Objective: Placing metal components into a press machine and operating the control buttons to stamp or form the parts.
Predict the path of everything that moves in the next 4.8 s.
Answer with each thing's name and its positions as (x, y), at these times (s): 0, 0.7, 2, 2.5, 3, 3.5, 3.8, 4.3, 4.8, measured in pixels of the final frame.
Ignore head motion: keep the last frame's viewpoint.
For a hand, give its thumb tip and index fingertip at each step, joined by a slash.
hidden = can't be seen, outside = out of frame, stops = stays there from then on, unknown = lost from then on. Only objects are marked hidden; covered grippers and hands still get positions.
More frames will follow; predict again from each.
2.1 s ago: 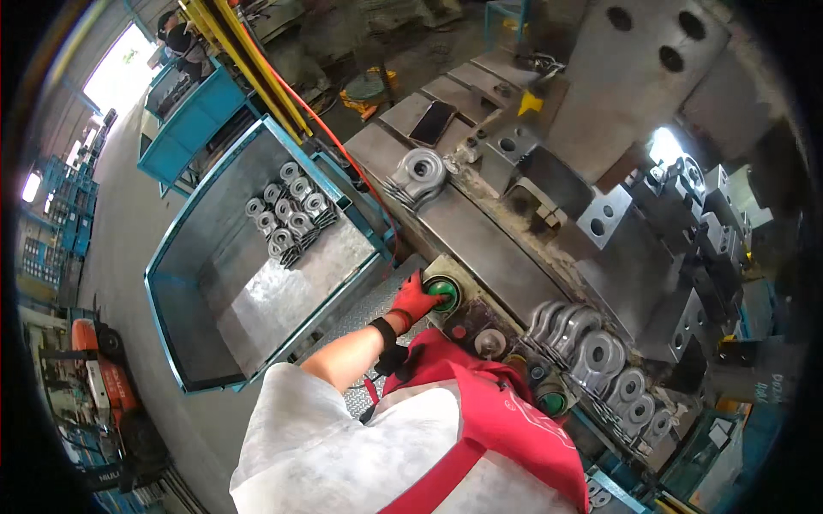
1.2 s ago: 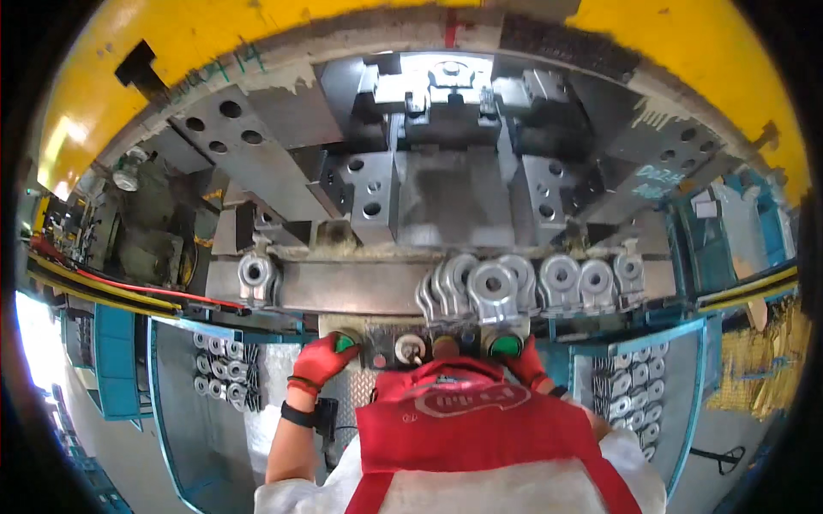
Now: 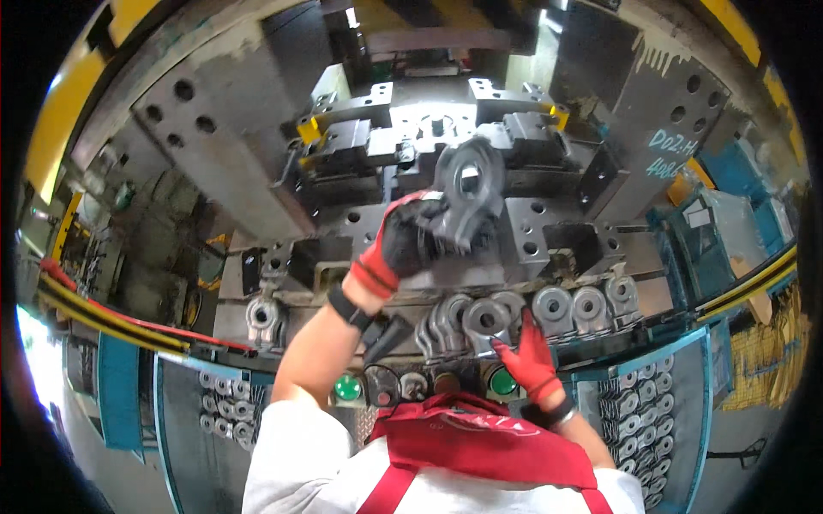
stamped steel ring bracket: (468, 184) (377, 321) (302, 327) stops
stamped steel ring bracket: (486, 323) (488, 314) hidden (441, 121) stops
left hand: (424, 203)/(449, 202) (386, 350)/(364, 313) (317, 386)/(293, 374) (320, 378)/(299, 368) (321, 377)/(301, 365) (358, 394)/(325, 385) (357, 391)/(322, 381) (352, 390)/(323, 384) (357, 387)/(332, 370)
right hand: (496, 346)/(527, 312) (490, 337)/(515, 293) (435, 127)/(452, 126) (432, 134)/(451, 131) (433, 184)/(425, 161) (510, 386)/(533, 368) (503, 384)/(530, 362) (501, 385)/(530, 362) (497, 387)/(523, 362)

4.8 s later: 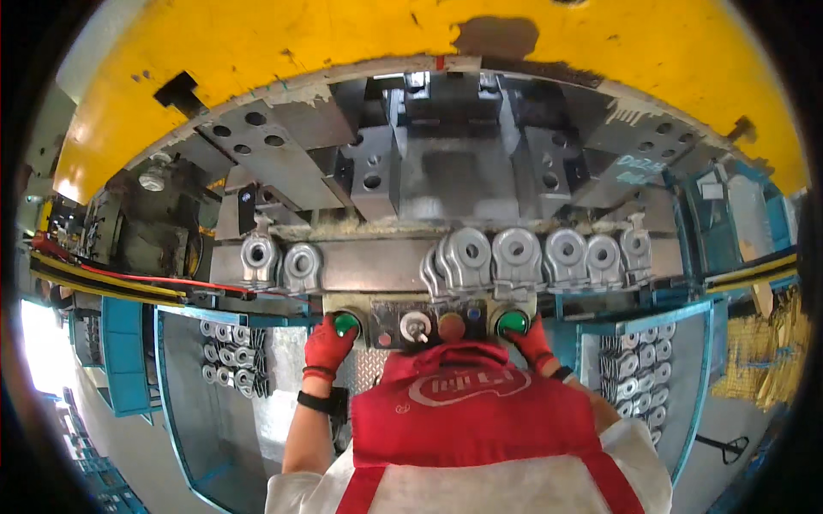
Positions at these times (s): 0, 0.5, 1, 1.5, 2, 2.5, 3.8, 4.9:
stamped steel ring bracket: (451, 49) (451, 49) (458, 39) (371, 268) (302, 259) (298, 260) stops
stamped steel ring bracket: (516, 253) (516, 253) (516, 253) (516, 253) (516, 253) (513, 247) hidden (450, 49)
left hand: (357, 327)/(331, 310) (477, 75)/(433, 43) (473, 49)/(436, 23) (382, 303)/(344, 257) (323, 285)/(292, 250) (337, 279)/(308, 252) (315, 312)/(302, 296) (355, 333)/(328, 327)
right hand: (502, 333)/(530, 307) (501, 340)/(532, 317) (533, 308)/(554, 288) (517, 281)/(544, 235) (515, 287)/(540, 239) (498, 274)/(532, 226) (448, 67)/(453, 60) (509, 335)/(539, 311)

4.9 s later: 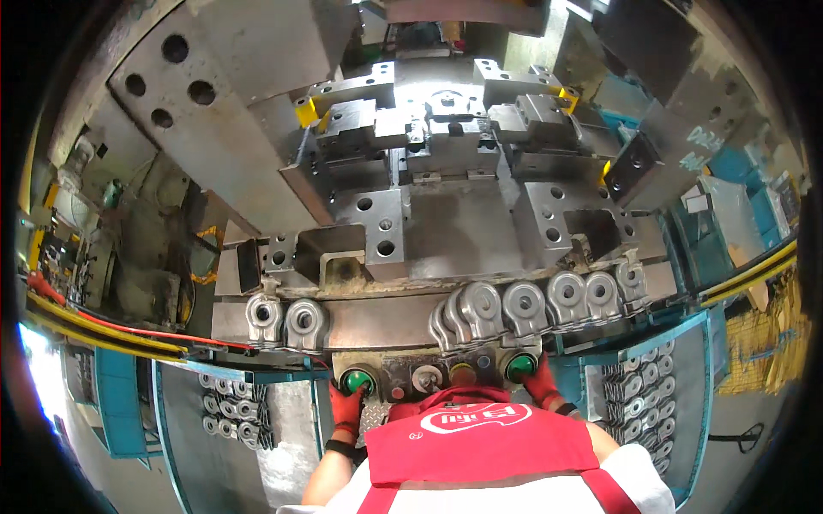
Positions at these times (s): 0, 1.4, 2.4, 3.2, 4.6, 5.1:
stamped steel ring bracket: (447, 103) (447, 103) (441, 81) (303, 321) stops
stamped steel ring bracket: (480, 306) (480, 306) (480, 306) (495, 291) (448, 103) (448, 103)
left hand: (363, 387)/(334, 381) (425, 301)/(407, 261) (453, 104)/(430, 71) (324, 341)/(287, 324) (308, 386)/(290, 375) (351, 394)/(338, 385)
right hand: (515, 376)/(542, 349) (509, 375)/(539, 348) (476, 343)/(489, 309) (505, 320)/(505, 292) (482, 155)/(495, 132) (545, 360)/(562, 345)

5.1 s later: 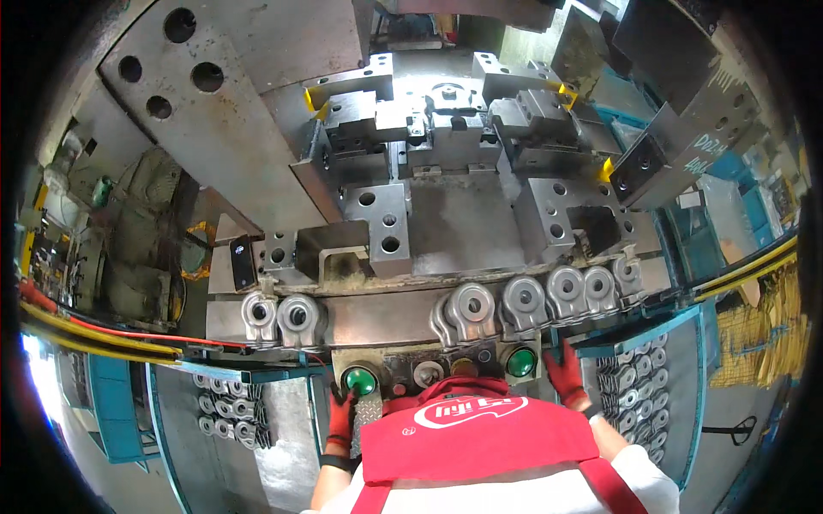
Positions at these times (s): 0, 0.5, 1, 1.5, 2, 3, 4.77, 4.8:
stamped steel ring bracket: (450, 95) (450, 95) (450, 95) (450, 95) (450, 95) (438, 96) (301, 314) (299, 314)
stamped steel ring bracket: (472, 307) (472, 307) (472, 307) (472, 307) (472, 307) (472, 307) (491, 250) (488, 232)
left hand: (350, 390)/(335, 381) (359, 383)/(336, 375) (356, 382)/(333, 374) (355, 388)/(329, 371) (508, 313)/(514, 302) (456, 103)/(439, 95) (319, 335)/(278, 309) (317, 336)/(276, 311)
right hand: (544, 354)/(560, 339) (510, 360)/(537, 333) (504, 357)/(536, 330) (527, 370)/(531, 344) (521, 294)/(516, 268) (560, 333)/(553, 324) (491, 291)/(502, 224) (493, 275)/(505, 204)

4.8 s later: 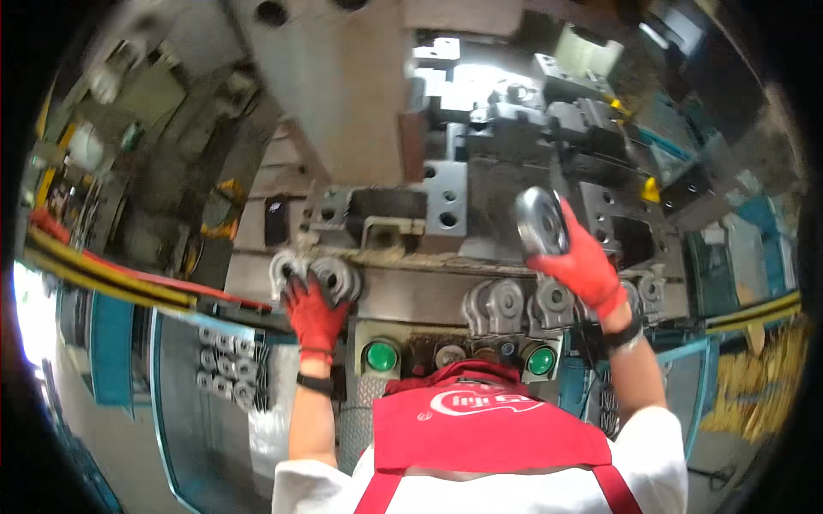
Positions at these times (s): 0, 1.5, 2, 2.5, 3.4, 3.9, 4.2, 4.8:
stamped steel ring bracket: (541, 224) (511, 90) (511, 90) (511, 90) (511, 90) (530, 100) (546, 110) (391, 288)
left hand: (344, 304)/(307, 272) (388, 362)/(352, 347) (388, 356)/(354, 346) (377, 360)/(355, 347) (533, 129)/(500, 100) (527, 98)/(509, 98) (557, 143)/(525, 101) (408, 314)/(372, 281)
right hand: (540, 265)/(558, 201) (566, 359)/(575, 346) (541, 359)/(563, 339) (532, 364)/(559, 345) (524, 369)/(550, 345) (526, 380)/(549, 360) (529, 335)/(540, 309) (488, 323)/(516, 291)

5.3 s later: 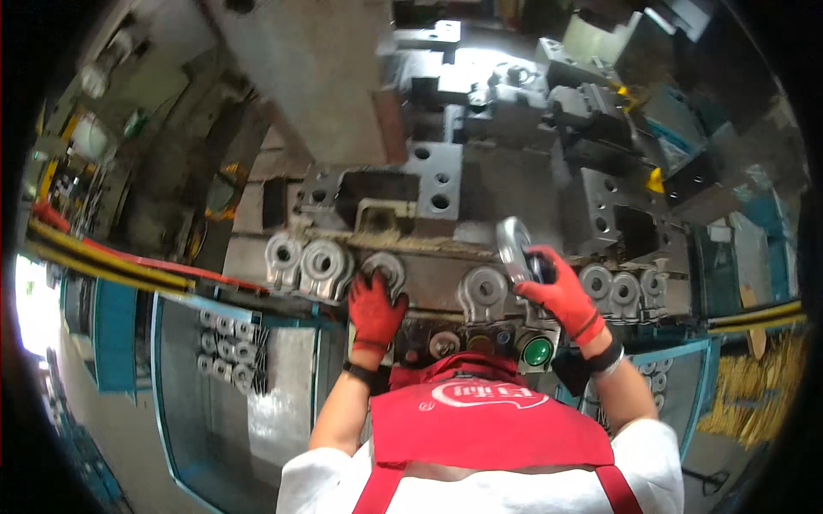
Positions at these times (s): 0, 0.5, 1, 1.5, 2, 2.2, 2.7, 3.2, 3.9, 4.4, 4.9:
stamped steel ring bracket: (517, 251) (521, 180) (520, 120) (516, 72) (516, 72) (516, 72) (516, 72) (516, 72) (516, 72) (520, 63) (412, 278)
left hand: (402, 299)/(378, 274) (355, 315)/(342, 299) (341, 321)/(327, 304) (330, 327)/(312, 315) (371, 343)/(347, 330) (368, 342)/(347, 331) (366, 341)/(343, 331) (371, 343)/(350, 334) (532, 94)/(504, 77) (535, 79)/(505, 58) (423, 310)/(386, 249)
right hand: (519, 287)/(526, 257) (506, 82)/(530, 58) (504, 85)/(511, 84) (513, 157)/(524, 121) (534, 355)/(557, 341) (528, 355)/(553, 337) (527, 353)/(554, 336) (526, 353)/(550, 335) (520, 360)/(544, 340) (539, 364)/(548, 353) (471, 319)/(492, 281)

